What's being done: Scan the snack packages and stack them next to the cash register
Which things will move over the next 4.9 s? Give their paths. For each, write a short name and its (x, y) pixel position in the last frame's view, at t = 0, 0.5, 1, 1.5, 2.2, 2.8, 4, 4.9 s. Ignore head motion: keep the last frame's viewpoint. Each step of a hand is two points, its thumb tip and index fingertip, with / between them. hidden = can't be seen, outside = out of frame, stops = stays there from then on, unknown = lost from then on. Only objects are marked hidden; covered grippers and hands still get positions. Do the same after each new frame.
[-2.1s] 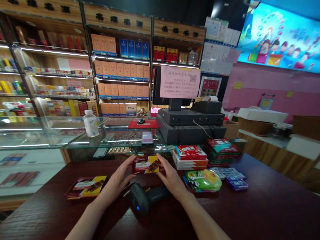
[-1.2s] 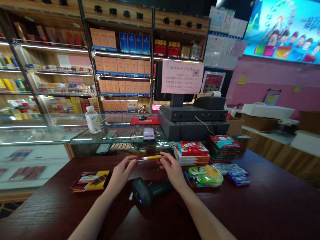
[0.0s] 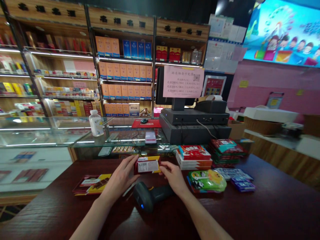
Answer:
maroon and yellow chocolate packet: (148, 165) (144, 164) (138, 159) (134, 157) (135, 158) (135, 158) (146, 163) (149, 164)
black barcode scanner: (152, 195) (152, 195) (151, 196) (154, 184) (156, 178) (155, 180) (155, 196) (155, 196)
left hand: (138, 174)/(140, 156) (134, 173)/(136, 157) (129, 168)/(130, 152) (127, 166)/(126, 152) (127, 166)/(127, 152) (127, 166)/(127, 153) (136, 170)/(138, 155) (139, 169)/(142, 154)
right hand: (159, 166)/(157, 165) (161, 170)/(159, 158) (162, 207)/(150, 181) (160, 193)/(151, 173) (160, 190)/(156, 162) (161, 195)/(155, 164) (167, 167)/(163, 160) (162, 171)/(159, 160)

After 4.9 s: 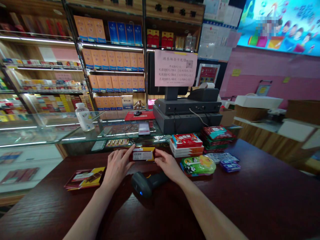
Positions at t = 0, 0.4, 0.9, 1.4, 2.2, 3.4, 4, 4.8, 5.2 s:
maroon and yellow chocolate packet: (142, 155) (144, 151) (146, 151) (143, 153) (108, 159) (85, 177) (86, 177) stops
left hand: (132, 160)/(134, 145) (132, 159)/(132, 147) (134, 157)/(133, 154) (132, 161)/(130, 146) (93, 167)/(96, 148) unknown
right hand: (156, 160)/(153, 149) (156, 159)/(154, 147) (156, 158)/(155, 147) (156, 162)/(154, 143) (118, 169)/(119, 144) (98, 183)/(100, 159) (97, 184)/(100, 160) (117, 163)/(114, 147) (148, 154)/(144, 141)

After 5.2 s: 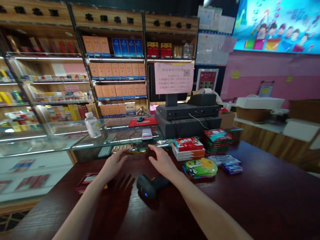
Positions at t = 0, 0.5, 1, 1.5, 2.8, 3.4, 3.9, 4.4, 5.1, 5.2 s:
red snack box: (188, 144) (188, 144) (188, 144) (188, 143) (150, 153) (152, 153) (151, 155) (151, 158) (149, 160) (149, 160)
left hand: (127, 156)/(129, 150) (161, 150)/(162, 145) (175, 148)/(174, 140) (180, 146)/(179, 140) (137, 159)/(137, 152) (137, 162)/(137, 154) (137, 163)/(137, 151) (140, 168)/(136, 150) (138, 168)/(139, 151) (137, 168)/(138, 151)
right hand: (151, 158)/(148, 146) (188, 147)/(184, 138) (200, 145)/(200, 137) (198, 146)/(199, 138) (164, 160)/(161, 148) (165, 156)/(164, 152) (166, 155)/(166, 151) (165, 155)/(165, 152) (164, 156)/(163, 152) (163, 156)/(161, 152)

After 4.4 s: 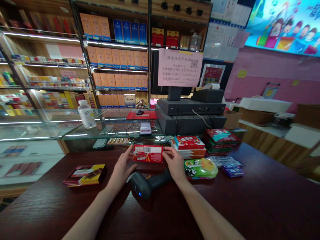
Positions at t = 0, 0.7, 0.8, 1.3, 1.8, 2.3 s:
red snack box: (148, 154) (146, 156) (145, 156) (141, 155) (136, 153) (134, 153)
left hand: (135, 164)/(132, 145) (133, 164)/(136, 146) (132, 164)/(135, 146) (127, 162)/(132, 146) (122, 161)/(127, 145) (119, 161)/(126, 145)
right hand: (164, 152)/(164, 149) (162, 153)/(161, 149) (161, 154)/(159, 149) (158, 158)/(157, 145) (157, 187)/(150, 159) (157, 188)/(144, 166)

